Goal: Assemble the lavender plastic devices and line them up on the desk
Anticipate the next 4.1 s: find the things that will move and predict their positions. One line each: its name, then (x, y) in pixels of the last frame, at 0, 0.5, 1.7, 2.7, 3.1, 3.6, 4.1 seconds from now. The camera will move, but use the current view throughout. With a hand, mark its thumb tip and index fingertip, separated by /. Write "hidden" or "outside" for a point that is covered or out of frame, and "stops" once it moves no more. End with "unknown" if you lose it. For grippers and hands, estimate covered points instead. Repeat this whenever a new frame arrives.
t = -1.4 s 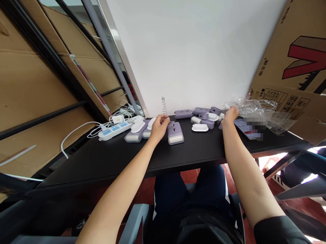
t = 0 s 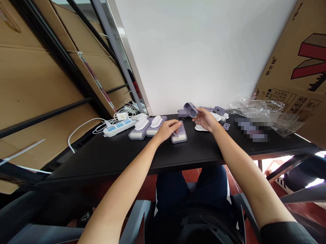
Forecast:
lavender end cover: (191, 110) (191, 109) (191, 110) (188, 110) (186, 111) (186, 111) (183, 113)
left hand: (182, 123)/(182, 127) (182, 123)/(182, 127) (181, 122)/(182, 125) (181, 122)/(180, 125) (181, 121)/(181, 120) stops
right hand: (196, 109)/(196, 112) (196, 108)/(196, 110) (195, 109)/(193, 109) (191, 111)/(188, 107) (189, 113)/(186, 106) (188, 113)/(185, 107) (186, 116)/(182, 110)

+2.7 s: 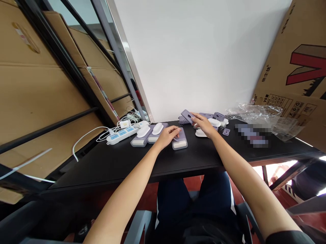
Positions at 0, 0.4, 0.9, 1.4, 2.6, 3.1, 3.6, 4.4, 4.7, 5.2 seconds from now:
lavender device body with roller: (179, 140) (179, 140) (179, 140) (179, 140) (179, 140) (179, 140) (179, 140) (183, 138) (185, 138) (178, 127)
metal coil spring: hidden hidden (178, 126) hidden (174, 125) (174, 118) (176, 119) (195, 115) stops
lavender end cover: (188, 117) (186, 118) (185, 118) (183, 120) (191, 116) (192, 115) (193, 116) (205, 111) (209, 111) (204, 112)
left hand: (181, 129)/(181, 132) (181, 127)/(182, 126) (180, 127)/(180, 125) (180, 126)/(181, 126) (167, 119)/(168, 117) (172, 121)/(169, 115) (174, 124)/(171, 116) (184, 138)/(184, 129) (188, 144)/(187, 130) (183, 132)/(174, 117)
right hand: (191, 118)/(188, 113) (189, 119)/(186, 113) (188, 120)/(185, 114) (186, 123)/(183, 117) (190, 117)/(191, 113) (191, 115)/(193, 113) (192, 115)/(193, 119) (204, 109)/(206, 111) (209, 107)/(209, 111) (205, 108)/(203, 113)

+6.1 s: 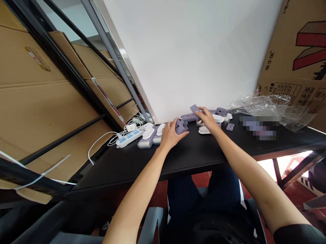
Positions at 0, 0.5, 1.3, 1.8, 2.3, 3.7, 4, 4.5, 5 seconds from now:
lavender device body with roller: (181, 127) (183, 128) (185, 130) (184, 130) (185, 129) (183, 134) (183, 130) (188, 129) (191, 128)
lavender end cover: (196, 112) (188, 121) (189, 122) (188, 124) (190, 121) (189, 128) (188, 121) (188, 115) (191, 114)
white oval brush: (204, 130) (204, 130) (204, 130) (204, 130) (204, 130) (197, 130) (193, 126) stops
left hand: (187, 132)/(178, 118) (189, 133)/(180, 119) (189, 133)/(182, 120) (188, 133)/(182, 119) (186, 133)/(182, 123) (187, 133)/(180, 124) (188, 133)/(177, 119) (187, 125)/(186, 119) (191, 126)/(188, 116)
right hand: (195, 111)/(196, 109) (189, 120)/(188, 119) (186, 125)/(188, 117) (185, 129)/(187, 118) (192, 119)/(193, 113) (204, 134)/(200, 130) (193, 127)/(196, 122) (191, 118)/(193, 113) (199, 114)/(196, 114)

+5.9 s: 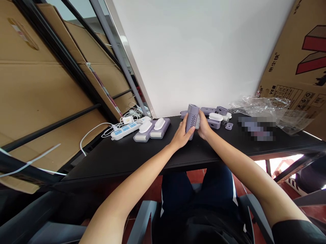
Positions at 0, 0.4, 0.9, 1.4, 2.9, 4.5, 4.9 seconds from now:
lavender device body with roller: (191, 124) (191, 122) (191, 122) (189, 121) (178, 128) (168, 130) (174, 133)
lavender end cover: (194, 110) (193, 108) (193, 108) (191, 107) (184, 119) hidden hidden
white oval brush: (198, 121) (198, 122) (196, 121) (195, 121) (179, 121) (168, 123) hidden
hollow lavender device body: (184, 114) (184, 114) (184, 114) (184, 114) (184, 114) (175, 113) (174, 104)
left hand: (194, 127)/(187, 113) (193, 129)/(185, 113) (193, 129)/(186, 113) (190, 124)/(184, 112) (186, 129)/(187, 125) (187, 124)/(190, 121) (182, 123)/(185, 119)
right hand: (199, 108)/(189, 116) (198, 109)/(186, 119) (198, 109)/(185, 118) (194, 111)/(185, 118) (188, 121)/(187, 122) (180, 113)/(184, 112) (184, 102)/(187, 98)

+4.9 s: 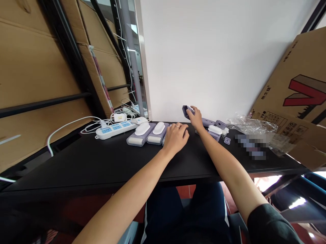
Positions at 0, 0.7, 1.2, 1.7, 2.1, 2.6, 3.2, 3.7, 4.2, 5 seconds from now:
hollow lavender device body: (188, 112) (187, 115) (179, 112) (179, 112) (179, 112) (186, 122) (187, 122) (188, 122) stops
white roller: (202, 131) (202, 131) (196, 131) (186, 144) (183, 140) (199, 122) (197, 123) (197, 124) stops
left hand: (185, 131)/(188, 127) (193, 123)/(181, 107) (185, 118)/(173, 102) (185, 119)/(173, 103) (182, 119)/(174, 103) (184, 128)/(188, 114) (184, 129)/(190, 114) (184, 129)/(190, 114) (184, 129)/(190, 115) (185, 129)/(192, 117)
right hand: (188, 110)/(190, 107) (215, 110)/(205, 113) (196, 134)/(196, 128) (190, 131)/(191, 128) (182, 141)/(179, 137) (200, 120)/(202, 118) (199, 121)/(201, 119) (198, 122)/(199, 119) (198, 119)/(193, 123) (200, 120)/(193, 126)

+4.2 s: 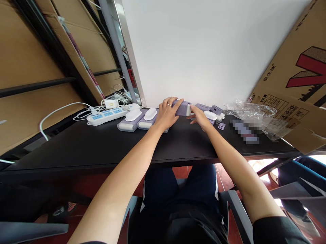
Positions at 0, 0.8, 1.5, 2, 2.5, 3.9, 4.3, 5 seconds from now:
hollow lavender device body: (181, 108) (182, 110) (182, 109) (182, 109) (175, 103) (178, 105) stops
white roller: (188, 110) (190, 112) (190, 110) (190, 111) (183, 104) (186, 106) stops
clear plastic cap: (194, 118) (194, 118) (194, 118) (194, 118) (194, 118) (193, 107) (190, 106) (190, 107)
left hand: (177, 115)/(182, 100) (177, 115)/(185, 102) (178, 114)/(185, 101) (178, 115)/(185, 101) (172, 111)/(176, 95) (176, 113)/(178, 97) stops
right hand: (190, 104)/(186, 108) (193, 105)/(185, 112) (192, 103)/(186, 112) (192, 102)/(185, 111) (199, 99)/(188, 106) (191, 108)/(195, 109) (190, 110)/(190, 103) (189, 110)/(190, 103)

